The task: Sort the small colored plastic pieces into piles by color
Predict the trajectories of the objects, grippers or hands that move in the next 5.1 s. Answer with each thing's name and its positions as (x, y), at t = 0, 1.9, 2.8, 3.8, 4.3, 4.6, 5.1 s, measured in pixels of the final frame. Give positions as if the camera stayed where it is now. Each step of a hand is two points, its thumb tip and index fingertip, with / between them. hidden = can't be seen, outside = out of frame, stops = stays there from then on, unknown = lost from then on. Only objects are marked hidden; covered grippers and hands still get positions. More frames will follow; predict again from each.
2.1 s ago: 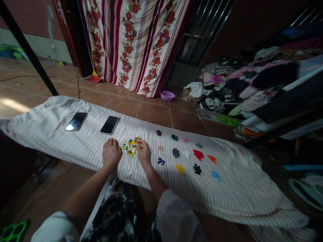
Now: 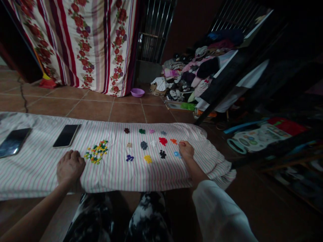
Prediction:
small orange plastic piece: (180, 143) (172, 136) hidden hidden hidden hidden hidden
small yellow plastic piece: hidden hidden (105, 151) (136, 151) (147, 155) hidden hidden
right hand: (182, 144)/(179, 143) (174, 136)/(172, 134) (106, 154)/(104, 151) (138, 154)/(134, 151) (148, 157)/(145, 155) (143, 158)/(143, 155) (145, 159)/(143, 155)

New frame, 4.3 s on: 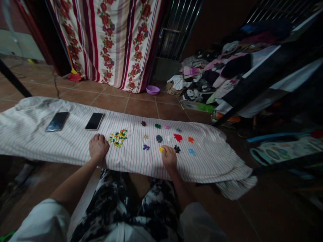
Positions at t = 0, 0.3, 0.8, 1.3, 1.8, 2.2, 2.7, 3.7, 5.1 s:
right hand: (164, 149)/(160, 148) (159, 149)/(159, 147) (161, 150)/(159, 147) (163, 148)/(160, 145) (130, 144)/(125, 142) (121, 147)/(118, 144) (119, 139)/(115, 139) (111, 144)/(106, 144) (115, 131)/(114, 131)

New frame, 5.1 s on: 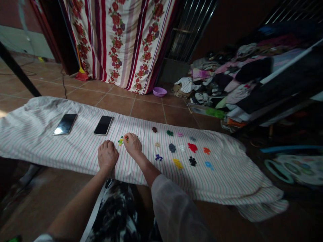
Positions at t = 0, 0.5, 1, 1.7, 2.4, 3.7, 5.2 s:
small orange plastic piece: (124, 137) (140, 145) (182, 155) (214, 156) (210, 153) hidden hidden
right hand: (125, 138)/(124, 138) (143, 149)/(138, 147) (185, 160)/(180, 155) (217, 160)/(212, 156) (213, 157)/(209, 150) (211, 168)/(209, 164) (207, 164)/(205, 166)

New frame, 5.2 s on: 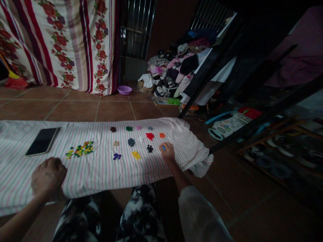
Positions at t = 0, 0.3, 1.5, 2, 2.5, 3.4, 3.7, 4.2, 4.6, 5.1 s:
right hand: (161, 146)/(160, 148) (161, 146)/(160, 147) (160, 146)/(159, 146) (164, 144)/(162, 143) (158, 130)/(156, 128) (150, 128)/(150, 126) (151, 127)/(149, 126) (139, 140)/(135, 137) (132, 143)/(131, 139) (117, 145)/(116, 145)

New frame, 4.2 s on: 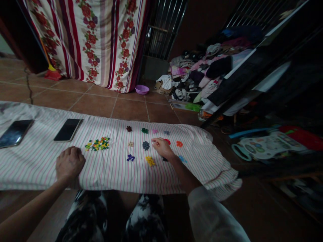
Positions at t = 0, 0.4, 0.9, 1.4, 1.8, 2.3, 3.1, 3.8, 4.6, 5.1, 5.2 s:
right hand: (154, 145)/(151, 142) (147, 147)/(146, 143) (132, 146)/(130, 146) (143, 146)/(142, 139) (145, 152)/(144, 141) (143, 150)/(140, 145) (145, 153)/(145, 142) (146, 147)/(143, 143) (138, 148)/(136, 142) (135, 146)/(132, 144) (133, 146)/(131, 144)

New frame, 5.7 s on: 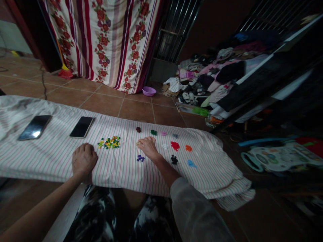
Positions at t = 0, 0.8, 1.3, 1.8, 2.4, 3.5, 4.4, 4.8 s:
right hand: (138, 145)/(138, 144) (148, 151)/(147, 142) (147, 148)/(145, 145) (153, 144)/(150, 141) (164, 149)/(161, 145) (177, 157)/(174, 155) (172, 158)/(169, 157) (174, 154)/(170, 153)

